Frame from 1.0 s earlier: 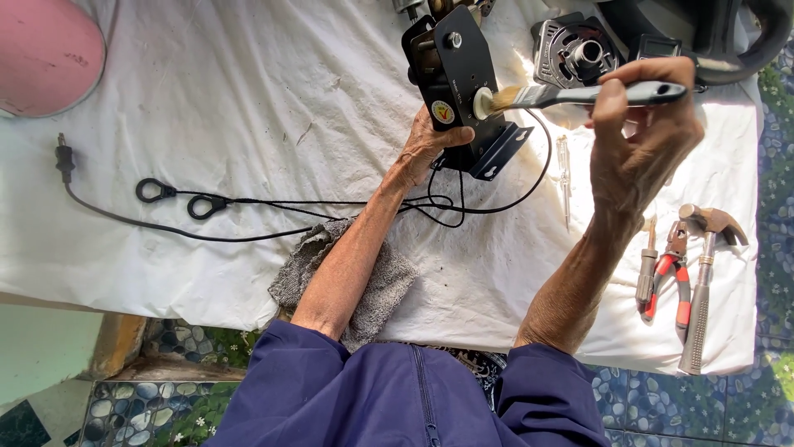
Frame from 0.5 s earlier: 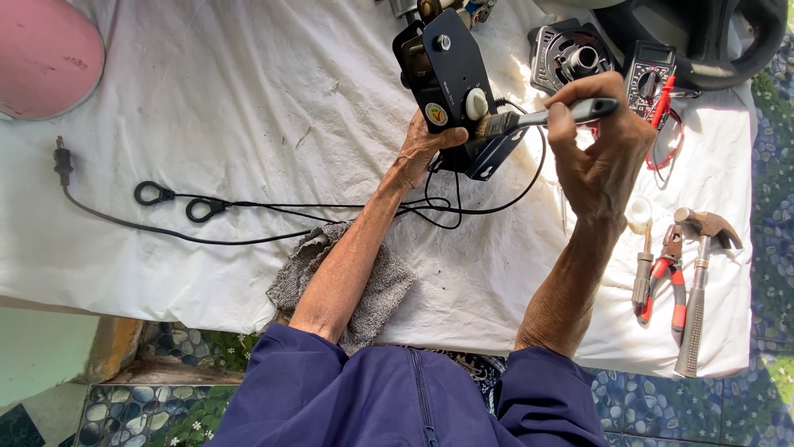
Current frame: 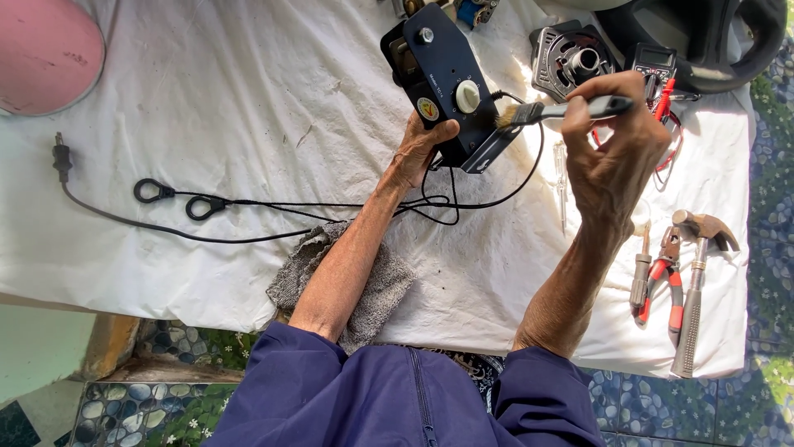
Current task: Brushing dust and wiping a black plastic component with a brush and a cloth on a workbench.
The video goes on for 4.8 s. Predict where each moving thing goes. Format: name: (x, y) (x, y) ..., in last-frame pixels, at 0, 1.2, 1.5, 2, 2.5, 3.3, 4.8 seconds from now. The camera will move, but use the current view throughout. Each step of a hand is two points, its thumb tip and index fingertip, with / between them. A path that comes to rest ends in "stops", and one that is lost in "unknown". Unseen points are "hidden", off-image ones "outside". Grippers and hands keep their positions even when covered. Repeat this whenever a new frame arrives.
black fan base with white dial: (450, 89) (451, 100) (451, 99) (465, 113) (471, 120) (475, 129) (484, 131)
paintbrush with gray and black handle: (562, 112) (541, 128) (570, 107) (576, 111) (585, 94) (612, 91) (584, 84)
left hand: (455, 129)/(453, 104) (456, 137)/(455, 111) (453, 136)/(452, 114) (459, 151)/(461, 121) (465, 163)/(467, 128) (464, 173)/(470, 134) (472, 176)/(478, 136)
right hand: (578, 100)/(580, 97) (560, 106)/(564, 107) (584, 100)/(590, 96) (595, 103)/(602, 94) (605, 97)/(619, 87) (640, 96)/(642, 80) (602, 98)/(616, 85)

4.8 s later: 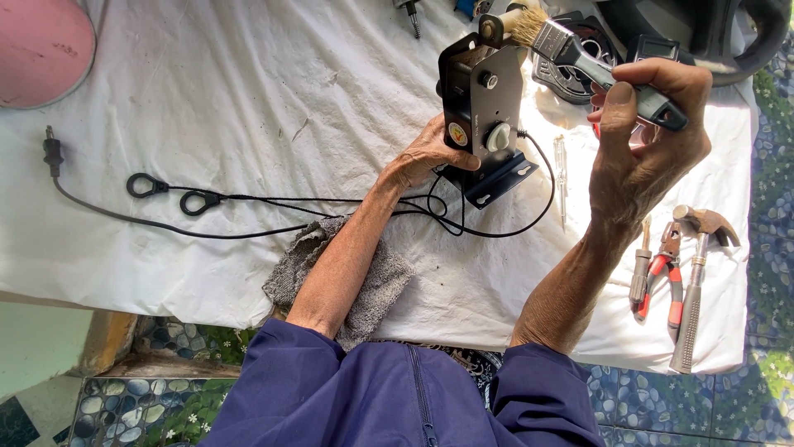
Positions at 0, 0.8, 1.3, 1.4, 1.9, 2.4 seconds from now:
black fan base with white dial: (486, 120) (474, 99) (478, 101) stops
left hand: (473, 167)/(479, 126) (471, 138)/(462, 80) (473, 139)/(467, 82) stops
right hand: (614, 85)/(629, 72) (594, 83)/(609, 73) (602, 85)/(615, 74) (602, 84)/(616, 74) (611, 86)/(625, 74) (619, 89)/(633, 78)

